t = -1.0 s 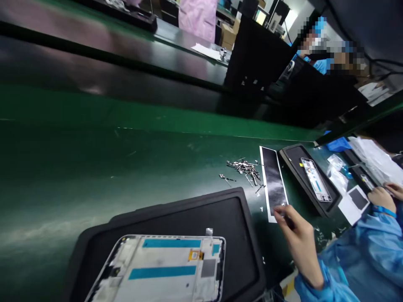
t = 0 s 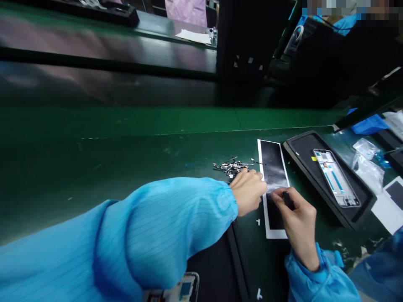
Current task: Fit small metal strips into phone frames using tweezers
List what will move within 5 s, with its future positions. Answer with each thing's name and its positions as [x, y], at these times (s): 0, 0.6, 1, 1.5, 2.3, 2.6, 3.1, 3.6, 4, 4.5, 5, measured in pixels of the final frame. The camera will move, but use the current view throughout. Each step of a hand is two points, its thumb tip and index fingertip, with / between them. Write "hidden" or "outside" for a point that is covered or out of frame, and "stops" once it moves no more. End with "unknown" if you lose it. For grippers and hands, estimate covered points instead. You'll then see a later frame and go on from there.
black tweezers: [286, 199] [292, 206] [309, 239] outside outside outside [350, 275] [337, 253] [339, 251] stops
small metal strip: [266, 190] [265, 198] [267, 226] [256, 301] outside hidden hidden hidden hidden hidden [285, 233]
left hand: [259, 196]/[257, 196] [255, 196]/[256, 202] [264, 224]/[262, 243] outside outside [277, 281]/outside [283, 246]/[282, 245] [288, 245]/[287, 241] [287, 248]/[288, 243] [286, 237]/[287, 244] [283, 233]/[292, 241]
right hand: [274, 194]/[274, 198] [273, 199]/[268, 194] [273, 228]/[272, 220] [266, 291]/[259, 301] outside outside/[290, 293] [329, 277]/[322, 263] [311, 242]/[311, 241] [313, 239]/[313, 238] [323, 242]/[323, 242] [319, 242]/[319, 241]

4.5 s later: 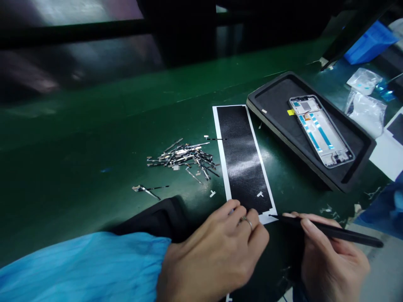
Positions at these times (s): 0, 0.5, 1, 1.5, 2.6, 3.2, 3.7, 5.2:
black tweezers: [327, 230] [325, 236] [324, 236] [323, 235] [322, 238] [324, 239] [313, 301] hidden
small metal strip: hidden [257, 220] [258, 220] [259, 220] [258, 221] [258, 225] [260, 239] hidden
left hand: [251, 233]/[260, 233] [253, 222]/[265, 228] [254, 221]/[269, 223] [252, 220]/[269, 224] [256, 222]/[267, 228] [258, 225]/[263, 233] [253, 237]/[282, 246] outside
right hand: [304, 222]/[305, 218] [297, 226]/[299, 222] [295, 224]/[299, 222] [296, 226]/[298, 221] [293, 230]/[297, 223] [296, 232]/[301, 225] [272, 277]/[271, 274] outside

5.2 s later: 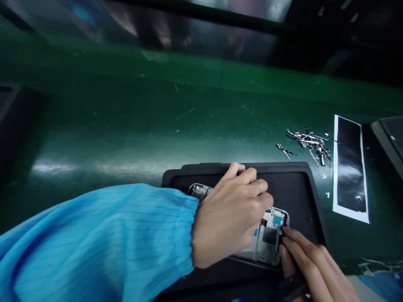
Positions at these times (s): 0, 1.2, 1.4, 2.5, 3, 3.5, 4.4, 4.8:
black tweezers: [291, 287] [257, 272] stops
left hand: [268, 203]/[257, 219] [268, 202]/[261, 219] [269, 200]/[261, 216] [272, 203]/[263, 215] [272, 219]/[267, 222] [258, 195]/[253, 214] [256, 197]/[256, 212] [254, 198]/[249, 210]
right hand: [284, 261]/[279, 243] [277, 263]/[266, 242] [274, 259]/[263, 242] [278, 260]/[264, 237] [280, 259]/[264, 237] [271, 250]/[264, 237] [274, 248]/[260, 233] [275, 250]/[260, 233]

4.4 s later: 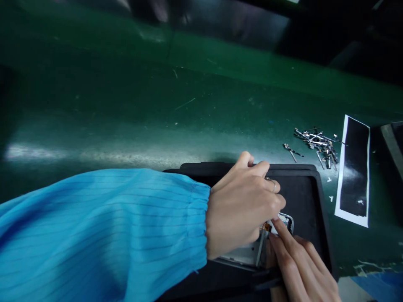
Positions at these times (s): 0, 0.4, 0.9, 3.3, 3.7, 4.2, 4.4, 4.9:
black tweezers: [264, 284] [264, 284] [264, 284] [381, 244] [378, 208] [376, 186] [370, 164] [364, 163]
small metal strip: hidden hidden hidden hidden hidden hidden [327, 151] [321, 161]
left hand: [262, 202]/[262, 217] [258, 202]/[254, 215] [257, 200]/[249, 211] [218, 165]/[221, 152] [286, 148]/[288, 152] [307, 146]/[305, 153] [320, 152]/[316, 160] [318, 160]/[320, 160]
right hand: [278, 256]/[264, 239] [279, 257]/[263, 238] [269, 257]/[255, 239] [351, 229]/[345, 225] [347, 197]/[342, 198] [343, 178]/[335, 178] [335, 162]/[331, 148] [329, 162]/[322, 167]

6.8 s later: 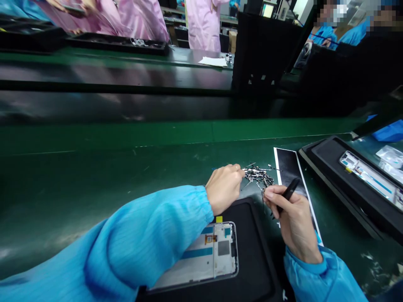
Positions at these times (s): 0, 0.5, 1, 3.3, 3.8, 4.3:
black tweezers: [287, 193] [301, 212] outside hidden hidden outside
small metal strip: [267, 204] [266, 213] [271, 257] hidden hidden hidden
left hand: [241, 179]/[245, 186] [273, 224]/[268, 228] [299, 294]/[277, 289] unknown
right hand: [266, 190]/[266, 193] [271, 206]/[270, 205] [283, 286]/[274, 284] unknown

